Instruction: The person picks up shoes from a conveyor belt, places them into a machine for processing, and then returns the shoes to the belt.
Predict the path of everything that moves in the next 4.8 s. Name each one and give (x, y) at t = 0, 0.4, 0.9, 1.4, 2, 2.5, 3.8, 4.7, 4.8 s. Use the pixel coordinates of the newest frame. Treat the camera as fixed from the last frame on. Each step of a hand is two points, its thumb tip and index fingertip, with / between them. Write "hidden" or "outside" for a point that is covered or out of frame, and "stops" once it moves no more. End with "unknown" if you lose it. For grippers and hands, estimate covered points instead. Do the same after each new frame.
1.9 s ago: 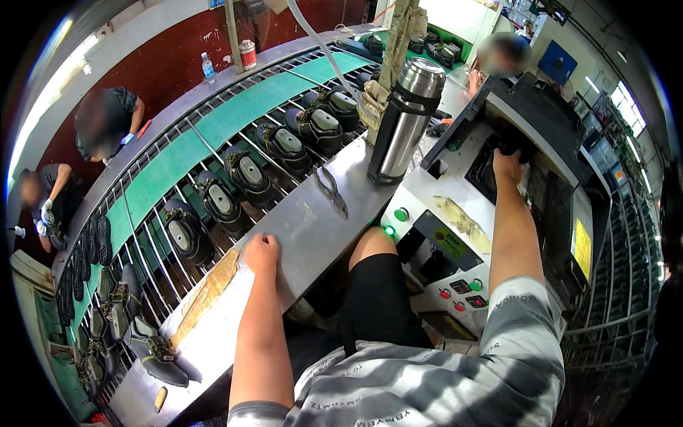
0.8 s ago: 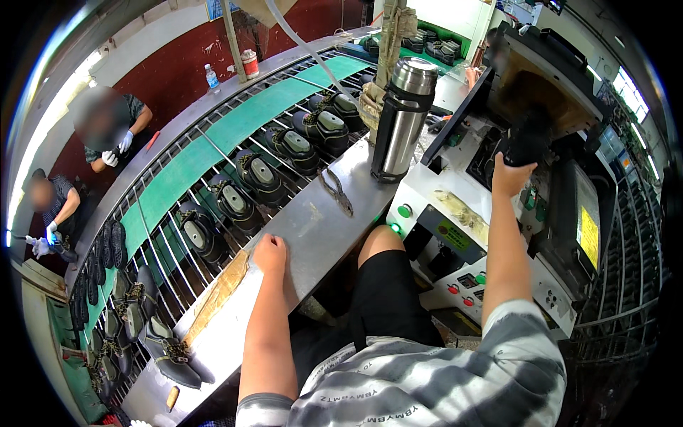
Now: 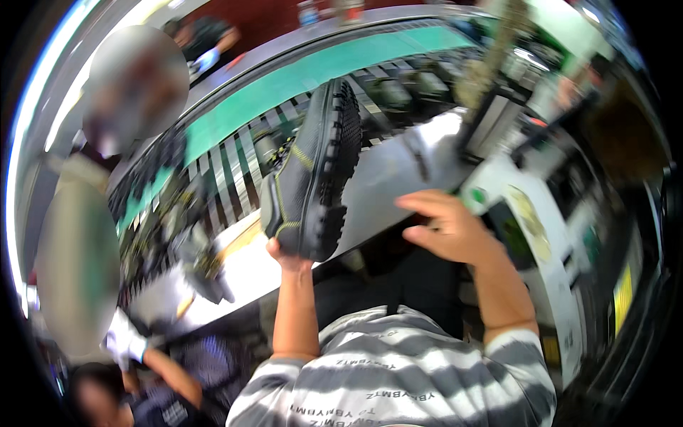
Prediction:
black safety shoe with yellow stitching: (312, 171) (216, 185) (243, 161) (264, 154) stops
black safety shoe with yellow stitching: hidden hidden hidden hidden hidden (228, 193) (256, 243) (578, 209) (589, 197)
left hand: (271, 241)/(293, 195) (217, 207)/(218, 201) (252, 187)/(239, 177) (270, 211)/(256, 202) (272, 222)/(277, 226) (292, 218)/(295, 216) (237, 265)/(243, 254) (364, 219)/(366, 220) (339, 219)/(341, 220)
right hand: (411, 228)/(409, 201) (496, 180)/(495, 179) (557, 182)/(557, 181) (577, 188)/(582, 185) (584, 186)/(589, 187) (576, 182)/(582, 177) (431, 263)/(432, 260) (594, 210)/(593, 203) (601, 189)/(607, 192)

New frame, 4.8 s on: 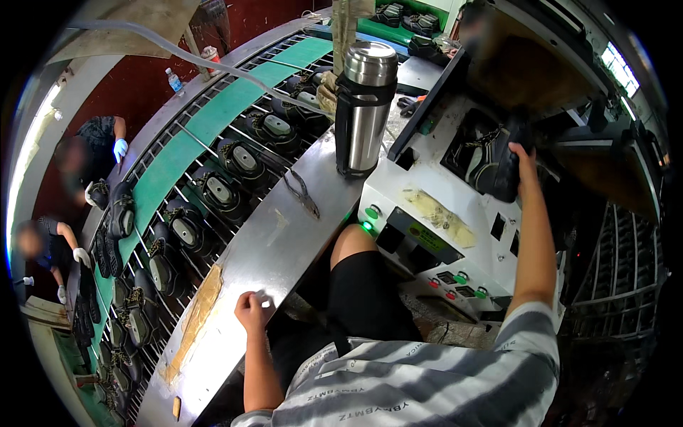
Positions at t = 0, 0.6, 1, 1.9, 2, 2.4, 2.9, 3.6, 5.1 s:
black safety shoe with yellow stitching: (502, 158) (482, 153) (477, 148) hidden hidden hidden hidden hidden hidden
black safety shoe with yellow stitching: hidden hidden hidden (587, 211) (590, 229) (543, 248) (211, 331) (191, 350) (191, 350)
black safety shoe with yellow stitching: (142, 310) (142, 310) (142, 310) (142, 310) (142, 310) (142, 310) (142, 310) (143, 293) (509, 261)
left hand: (255, 294)/(258, 293) (250, 303)/(254, 301) (293, 263)/(291, 254) (250, 309)/(252, 303) (255, 306)/(257, 300) (323, 308)/(329, 287) (205, 369)/(197, 343) (132, 276)/(133, 270) (394, 302)/(389, 309)
right hand: (513, 145)/(521, 141) (477, 128)/(506, 127) (503, 178)/(518, 167) (567, 217)/(586, 228) (563, 229)/(581, 241) (534, 267)/(536, 254) (245, 361)/(232, 337) (275, 268)/(277, 267) (520, 279)/(515, 258)

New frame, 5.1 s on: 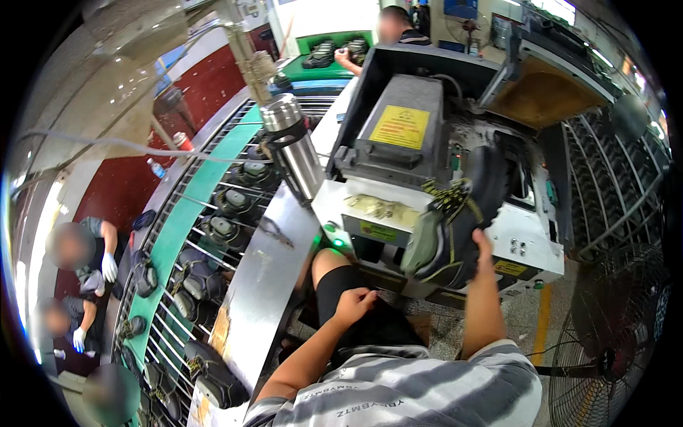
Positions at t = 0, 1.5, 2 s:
black safety shoe with yellow stitching: (459, 219) (510, 165) hidden
left hand: (374, 293)/(373, 301) (426, 278)/(427, 277) (226, 397)/(205, 407)
right hand: (476, 230)/(468, 215) (529, 277)/(519, 284) outside

